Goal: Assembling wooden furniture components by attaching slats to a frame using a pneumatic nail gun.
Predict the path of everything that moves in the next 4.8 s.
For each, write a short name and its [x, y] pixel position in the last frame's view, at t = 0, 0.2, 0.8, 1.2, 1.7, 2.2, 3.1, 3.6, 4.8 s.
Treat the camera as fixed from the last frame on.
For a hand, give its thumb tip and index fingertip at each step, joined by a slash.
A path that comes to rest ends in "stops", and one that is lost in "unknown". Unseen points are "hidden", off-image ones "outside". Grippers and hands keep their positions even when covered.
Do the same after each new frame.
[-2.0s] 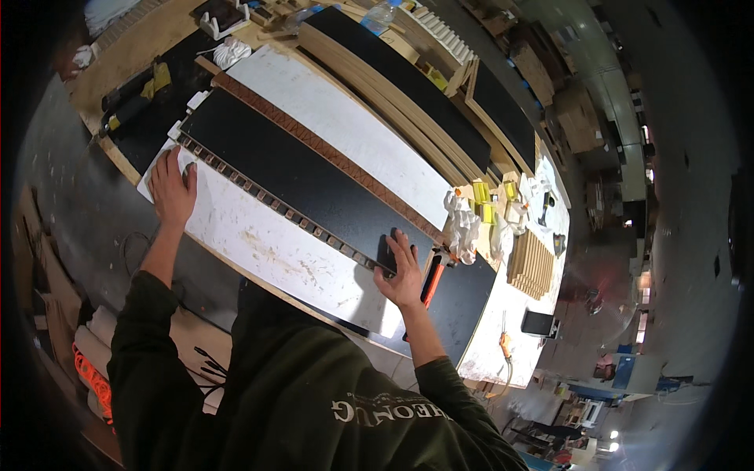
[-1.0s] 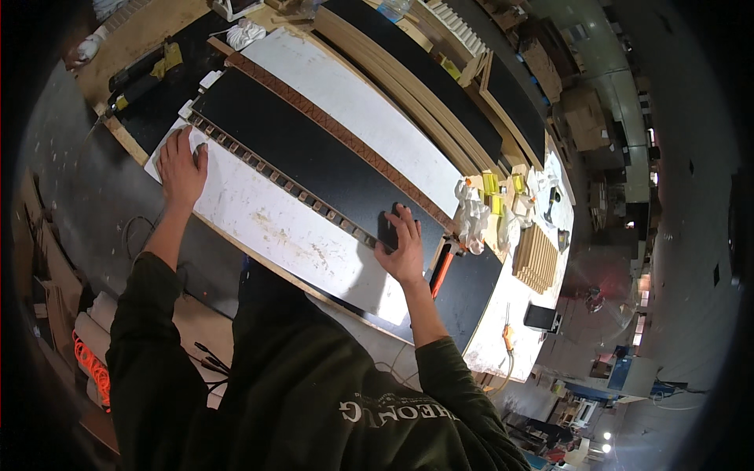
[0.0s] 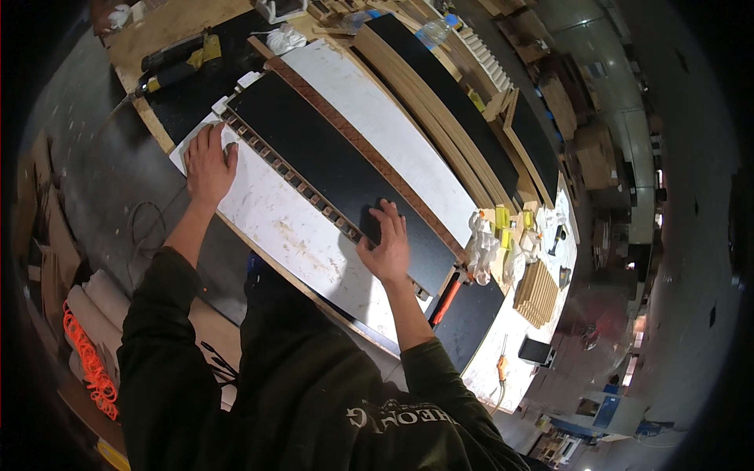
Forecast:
left hand: [231, 145]/[220, 122] [233, 145]/[222, 121] [235, 148]/[222, 124] [235, 147]/[223, 123] [239, 150]/[226, 127] [241, 151]/[229, 127] [233, 163]/[234, 144] [234, 164]/[236, 145] [233, 168]/[234, 150]
right hand: [369, 242]/[376, 213] [369, 240]/[377, 211] [349, 220]/[351, 189] [339, 210]/[342, 179] [322, 196]/[326, 163] [311, 184]/[320, 155] [294, 174]/[303, 143] [285, 162]/[294, 130] [248, 127]/[269, 90]

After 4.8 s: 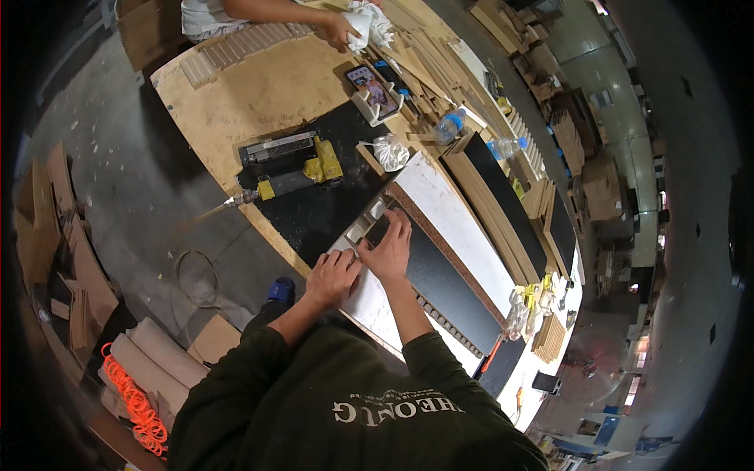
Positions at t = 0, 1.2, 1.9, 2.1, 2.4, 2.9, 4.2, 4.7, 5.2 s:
yellow and black pneumatic nail gun: [302, 170] [302, 170] [302, 170] [302, 170] [302, 170] [302, 170] [374, 172] [376, 175] [382, 179]
left hand: [355, 277]/[357, 264] [314, 193]/[316, 196] [340, 200]/[322, 199] [339, 198]/[321, 197] [337, 197]/[319, 193] [346, 209]/[331, 210] [372, 187]/[366, 183] [375, 189]/[367, 185] [382, 192]/[375, 188]
right hand: [366, 240]/[387, 211] [470, 342]/[464, 345] [484, 318]/[482, 325] [486, 318]/[482, 328] [486, 320]/[478, 332] [490, 325]/[486, 332] [437, 255]/[447, 253] stops

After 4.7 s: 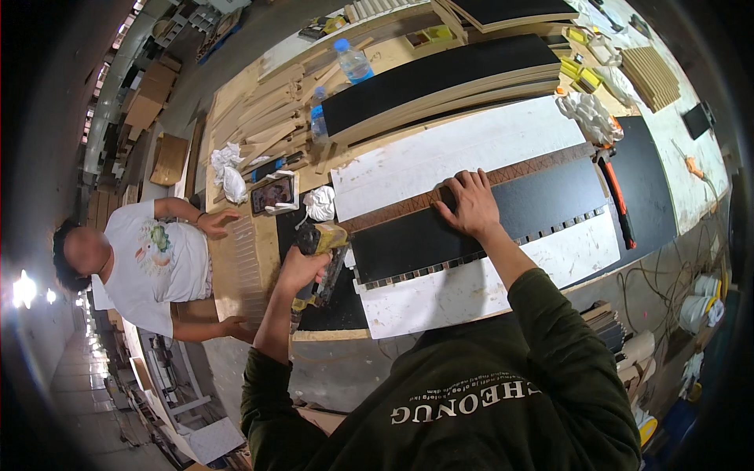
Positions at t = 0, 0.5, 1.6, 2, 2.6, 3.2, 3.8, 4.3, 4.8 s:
yellow and black pneumatic nail gun: [320, 246] [323, 245] [338, 246] [341, 247] [354, 245] [367, 239] [382, 236] [395, 232] [401, 229]
left hand: [328, 255]/[326, 257] [332, 253]/[328, 255] [350, 252]/[348, 247] [350, 256]/[349, 253] [365, 251]/[363, 254] [378, 247]/[374, 250] [390, 245]/[387, 246] [404, 242]/[398, 245] [411, 239]/[402, 245]
right hand: [441, 203]/[450, 183] [440, 204]/[449, 184] [574, 178]/[583, 141] [587, 182]/[579, 147] stops

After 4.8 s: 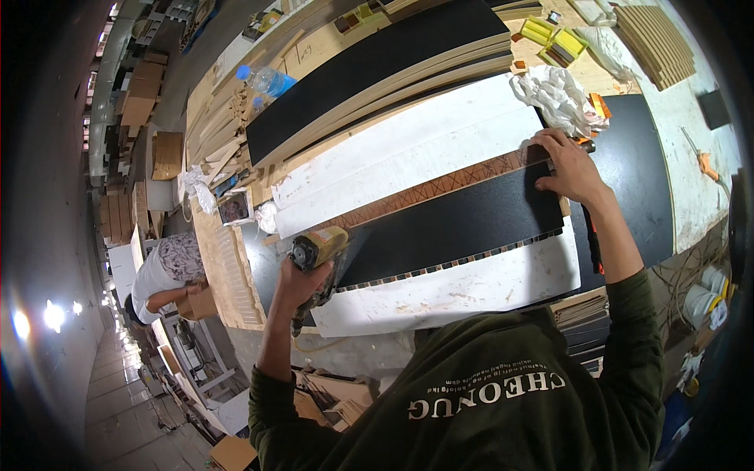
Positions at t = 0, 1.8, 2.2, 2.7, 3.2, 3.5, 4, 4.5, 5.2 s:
yellow and black pneumatic nail gun: [319, 253] [335, 249] [357, 239] [364, 230] [374, 226] [378, 224] [391, 218] [402, 213] [425, 203]
left hand: [328, 263]/[324, 266] [348, 264]/[342, 261] [366, 255]/[357, 244] [371, 246]/[365, 238] [381, 245]/[375, 232] [384, 242]/[375, 230] [397, 235]/[388, 229] [409, 232]/[399, 223] [429, 222]/[420, 215]
right hand: [544, 186]/[538, 141] [539, 192]/[543, 144] [552, 208]/[562, 179] [550, 209]/[562, 180] [550, 210]/[562, 181] stops

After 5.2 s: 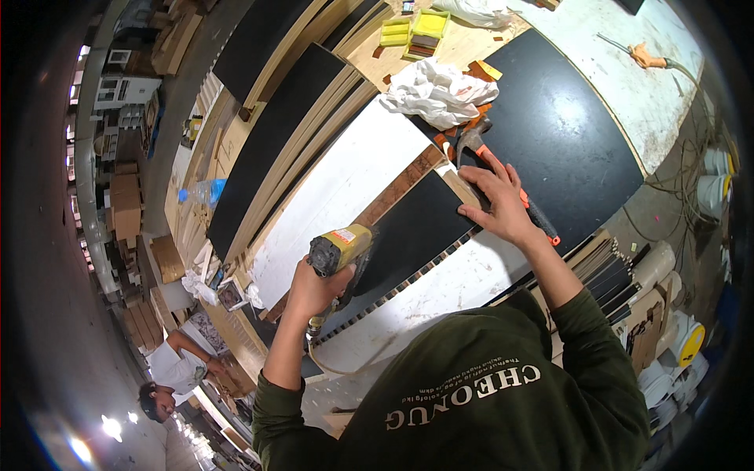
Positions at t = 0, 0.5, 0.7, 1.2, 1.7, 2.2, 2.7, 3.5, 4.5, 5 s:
yellow and black pneumatic nail gun: [342, 253] [346, 243] [352, 237] [360, 226] [370, 216] [376, 205] [388, 191] [289, 374] [286, 358] [288, 356]
left hand: [350, 269]/[343, 264] [356, 258]/[351, 260] [362, 253]/[355, 247] [372, 244]/[364, 237] [381, 232]/[373, 237] [389, 223]/[381, 226] [398, 211]/[387, 216] [299, 378]/[297, 372] [293, 362]/[292, 359] [296, 361]/[295, 356]
right hand: [464, 212]/[466, 175] [461, 212]/[463, 176] [461, 212]/[464, 176] [460, 211]/[463, 176] [459, 212]/[462, 176] [456, 212]/[460, 177] [458, 210]/[461, 176] [481, 199]/[481, 168] [480, 196]/[483, 161] [478, 196]/[482, 159]

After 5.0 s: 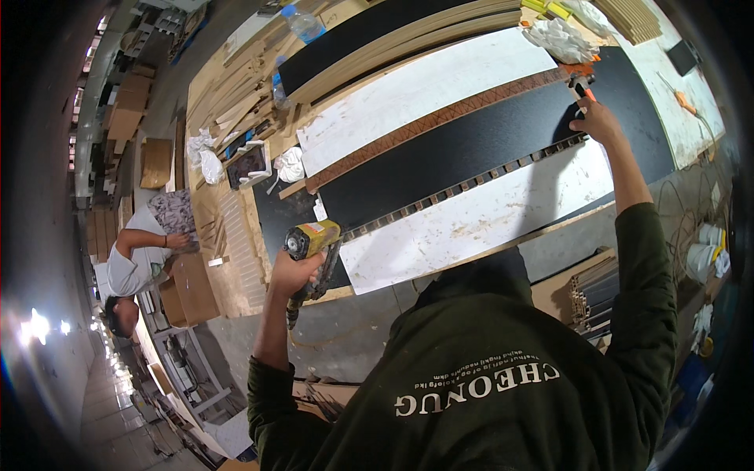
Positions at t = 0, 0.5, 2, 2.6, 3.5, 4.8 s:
yellow and black pneumatic nail gun: [312, 245] [324, 242] [350, 223] [354, 217] [376, 210] [408, 190]
left hand: [323, 254]/[320, 250] [333, 253]/[331, 246] [358, 234]/[352, 228] [366, 231]/[361, 226] [387, 223]/[382, 220] [417, 204]/[403, 206]
right hand: [575, 128]/[580, 104] [574, 128]/[580, 104] [568, 130]/[575, 107] [566, 127]/[574, 105] [571, 131]/[575, 123] [569, 131]/[571, 124]

